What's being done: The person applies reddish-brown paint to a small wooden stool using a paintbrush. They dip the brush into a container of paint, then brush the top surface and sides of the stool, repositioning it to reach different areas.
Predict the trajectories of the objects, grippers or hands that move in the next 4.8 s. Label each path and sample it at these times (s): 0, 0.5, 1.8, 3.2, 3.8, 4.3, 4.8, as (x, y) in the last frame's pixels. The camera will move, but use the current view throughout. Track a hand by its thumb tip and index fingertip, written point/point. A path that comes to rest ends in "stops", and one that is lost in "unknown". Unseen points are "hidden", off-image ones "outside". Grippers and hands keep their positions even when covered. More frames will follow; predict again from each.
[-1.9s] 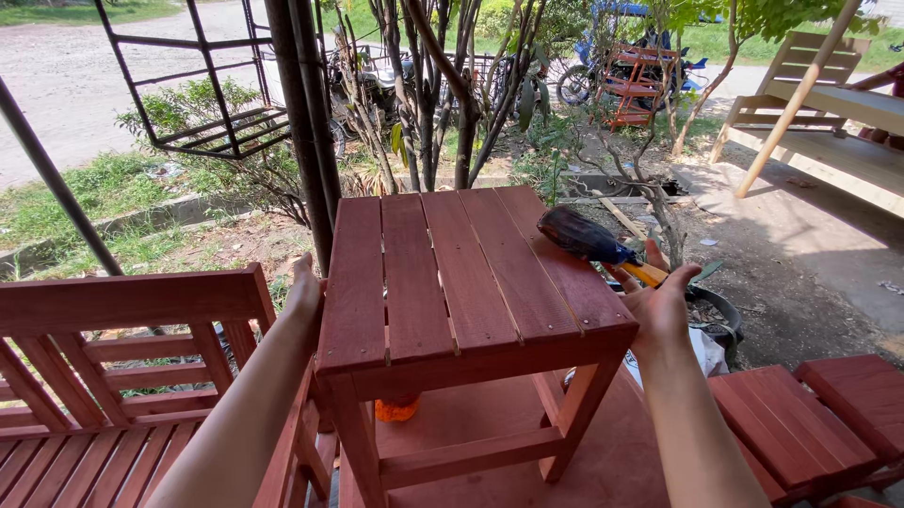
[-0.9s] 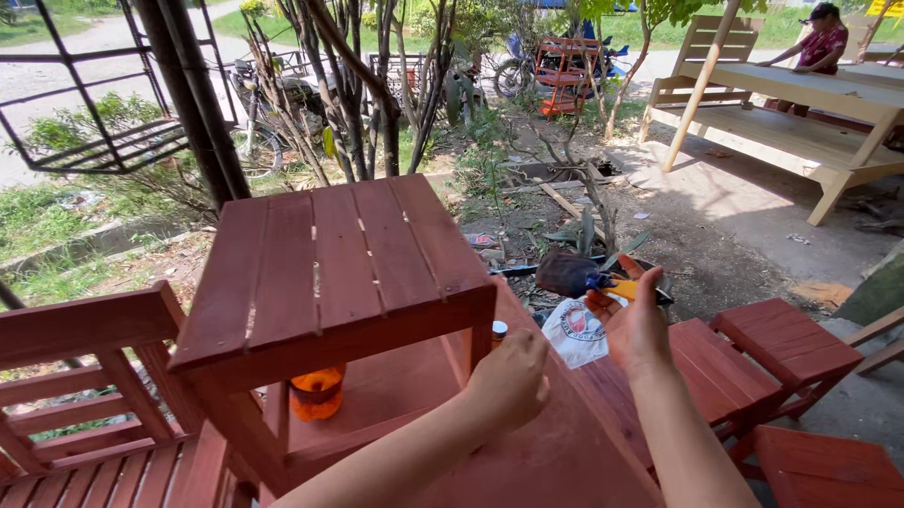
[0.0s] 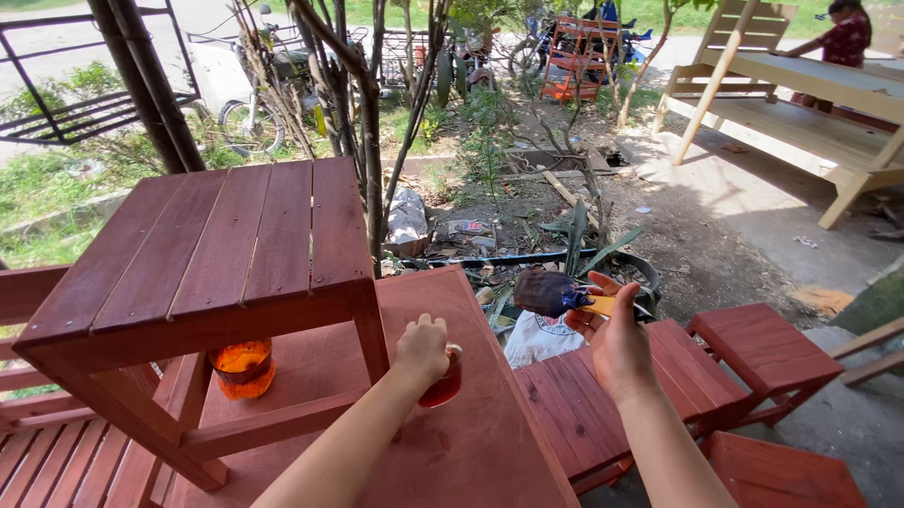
small reddish-brown slatted wooden stool: (212, 296) (212, 296) (212, 296) (212, 296) (248, 278) (249, 280) (258, 283)
paintbrush with yellow and black handle: (573, 298) (704, 349) (688, 373) (468, 316) (422, 301) (425, 299) (438, 313)
orange plastic paint cup: (243, 367) (243, 367) (243, 367) (243, 367) (243, 367) (243, 367) (272, 384)
bottle of amber liquid with white cap: (441, 377) (538, 385) (585, 414) hidden hidden hidden hidden
left hand: (445, 355)/(438, 335) (549, 358)/(549, 336) (578, 414)/(584, 379) (263, 466)/(253, 475) (54, 329)/(103, 309) (275, 358)/(241, 334) (285, 368)/(275, 348)
right hand: (636, 286)/(592, 276) (791, 352)/(730, 329) (738, 370)/(700, 363) (453, 264)/(439, 275) (405, 225)/(398, 239) (409, 230)/(400, 227) (433, 243)/(420, 239)

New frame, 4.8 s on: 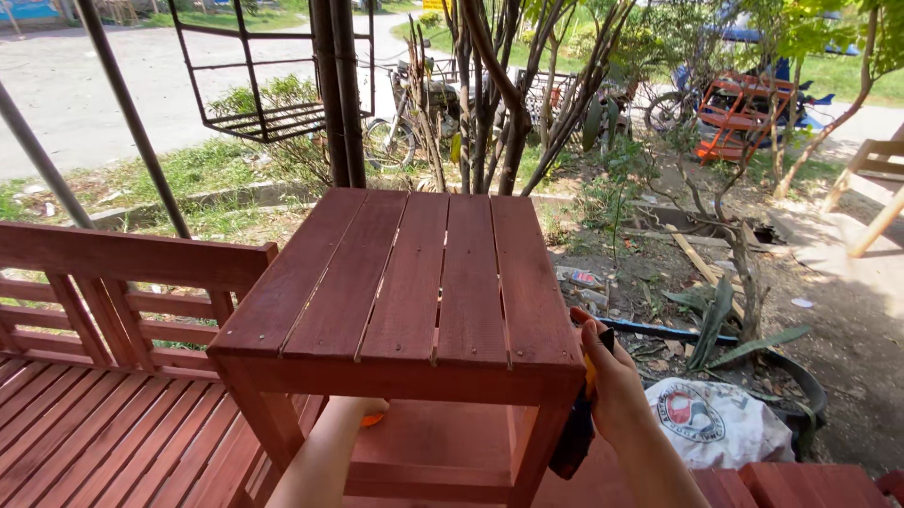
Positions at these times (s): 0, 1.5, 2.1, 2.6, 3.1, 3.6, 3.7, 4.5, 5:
small reddish-brown slatted wooden stool: (407, 332) (400, 325) (408, 328) (461, 336) (495, 337) (510, 344) stops
paintbrush with yellow and black handle: (582, 409) (556, 408) (552, 382) (603, 394) (667, 405) (555, 450) (500, 466) outside outside
orange plastic paint cup: (371, 415) outside outside outside outside outside outside outside outside
left hand: (385, 399)/(379, 374) outside/(343, 465) (209, 375)/(231, 359) (293, 347)/(302, 337) (330, 361)/(322, 346) outside/(268, 501) outside/(277, 502) outside/(323, 496) outside/(355, 506)
right hand: (594, 326)/(572, 313) (560, 322)/(544, 314) (554, 287)/(541, 281) (604, 296)/(593, 277) (649, 312)/(624, 322) (611, 393)/(560, 396) (552, 412)/(512, 421) outside outside

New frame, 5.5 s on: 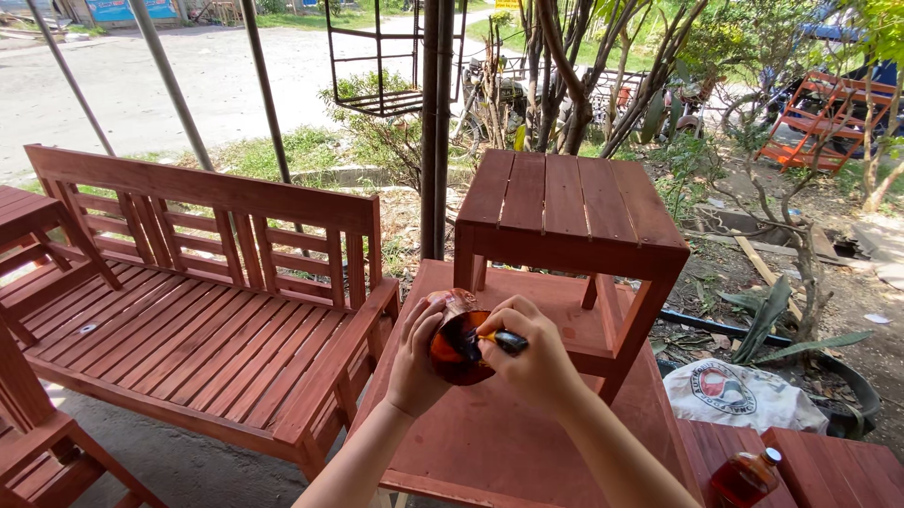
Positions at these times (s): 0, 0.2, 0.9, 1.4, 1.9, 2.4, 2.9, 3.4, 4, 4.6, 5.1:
paintbrush with yellow and black handle: (477, 340) (486, 334) (482, 331) (493, 339) (477, 378) (494, 378) (503, 343) (541, 276) (736, 328) (463, 307) (693, 342)
orange plastic paint cup: (458, 340) (458, 329) (463, 323) (439, 338) (432, 377) stops
left hand: (468, 355)/(439, 314) (468, 342)/(437, 310) (479, 355)/(441, 298) (461, 377)/(426, 326) (452, 414)/(422, 367) (427, 426)/(409, 372) (395, 375)/(381, 335) (418, 314)/(403, 275) (439, 287)/(428, 258) (416, 285)/(416, 261) (446, 293)/(446, 269)
right hand: (484, 343)/(486, 333) (491, 331)/(500, 325) (489, 331)/(495, 330) (508, 326)/(509, 325) (489, 380)/(491, 377) (529, 381)/(525, 382) (536, 355)/(530, 347) (547, 294)/(551, 289) (728, 342)/(737, 345) (462, 325)/(465, 328) (698, 361)/(706, 364)

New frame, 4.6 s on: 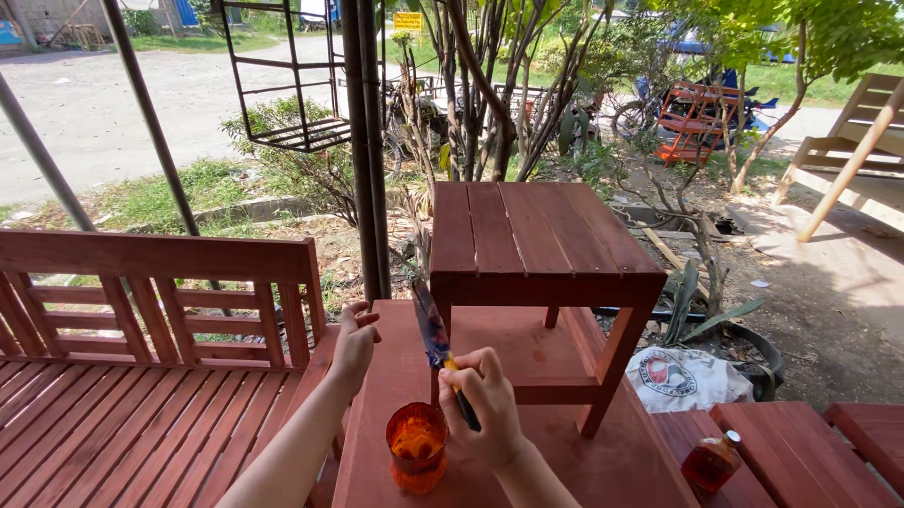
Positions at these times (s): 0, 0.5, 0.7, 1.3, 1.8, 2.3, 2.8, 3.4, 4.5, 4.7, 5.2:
small reddish-brown slatted wooden stool: (537, 279) (537, 279) (537, 279) (537, 279) (537, 279) (537, 279) (537, 279) (537, 279) (531, 256) (530, 247) (527, 242)
paintbrush with yellow and black handle: (442, 356) (667, 352) (679, 342) (493, 346) (706, 352) (449, 360) (594, 343) (483, 345) (675, 278) (660, 346) (666, 251)
left hand: (373, 331)/(369, 304) (408, 334)/(403, 308) (409, 332)/(405, 306) (379, 321)/(383, 310) (406, 319)/(406, 309) (372, 296)/(378, 290) (388, 305)/(390, 300) (410, 318)/(414, 301) (426, 265)/(434, 277) (426, 250)/(435, 268) (433, 251)/(438, 259)
right hand: (443, 376)/(448, 379) (676, 371)/(683, 371) (670, 360)/(677, 364) (500, 370)/(506, 374) (700, 370)/(707, 376) (446, 386)/(453, 389) (605, 362)/(608, 365) (486, 367)/(493, 374) (687, 297)/(686, 293) (667, 364)/(669, 360) (673, 269)/(675, 267)

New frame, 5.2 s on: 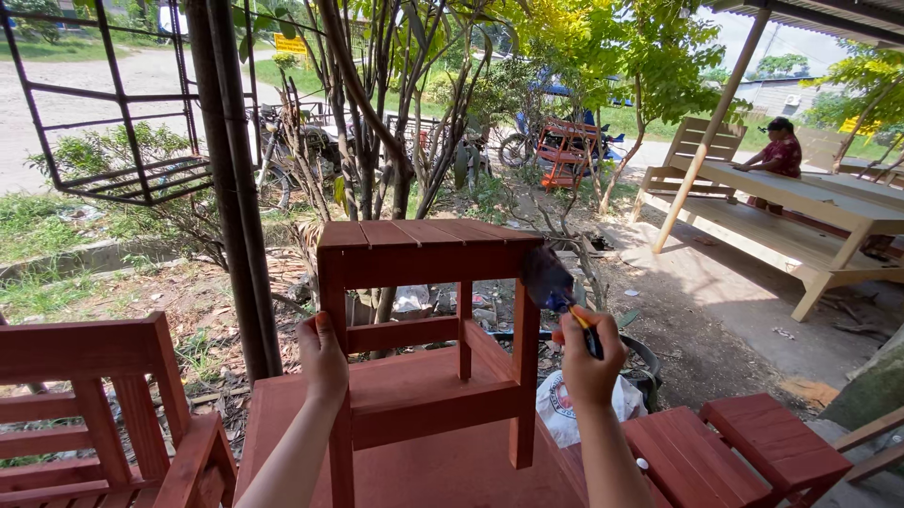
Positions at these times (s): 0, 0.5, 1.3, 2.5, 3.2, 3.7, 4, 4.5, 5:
small reddish-brown slatted wooden stool: (427, 310) (423, 314) (419, 261) stops
paintbrush with yellow and black handle: (562, 301) (560, 362) (553, 403) (545, 389) (434, 349) (509, 340) (376, 374) (550, 350) (371, 377)
left hand: (321, 316)/(329, 322) (327, 299)/(333, 297) (321, 287)/(319, 301) (329, 288)/(330, 298) (334, 299)/(340, 308) (330, 296)/(338, 299) (319, 292)/(342, 302) (325, 295)/(342, 301) (319, 291)/(349, 300)
right hand: (570, 319)/(572, 316) (572, 380)/(572, 377) (564, 410)/(565, 408) (558, 401)/(558, 399) (450, 356)/(446, 355) (499, 353)/(502, 352) (375, 400)/(378, 396) (560, 358)/(561, 356) (369, 401)/(371, 401)

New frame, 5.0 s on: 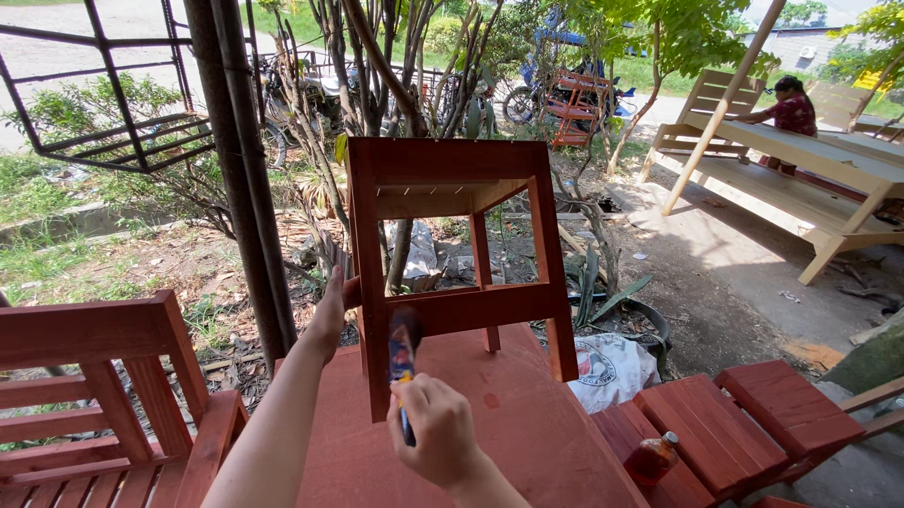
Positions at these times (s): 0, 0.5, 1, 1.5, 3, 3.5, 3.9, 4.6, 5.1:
paintbrush with yellow and black handle: (404, 367) (505, 321) (515, 336) (548, 356) (563, 370) (542, 363) (541, 407) (537, 374) (543, 348)
left hand: (337, 267)/(368, 275) (344, 271)/(367, 278) (346, 276)/(367, 283) (355, 274)/(363, 268) (372, 280)/(379, 274) stops
right hand: (404, 394)/(405, 393) (517, 329)/(517, 327) (537, 345)/(534, 345) (540, 376)/(546, 375) (557, 387)/(565, 388) (526, 415)/(525, 410) (515, 447)/(521, 445) (522, 426)/(524, 421) (519, 395)/(522, 392)

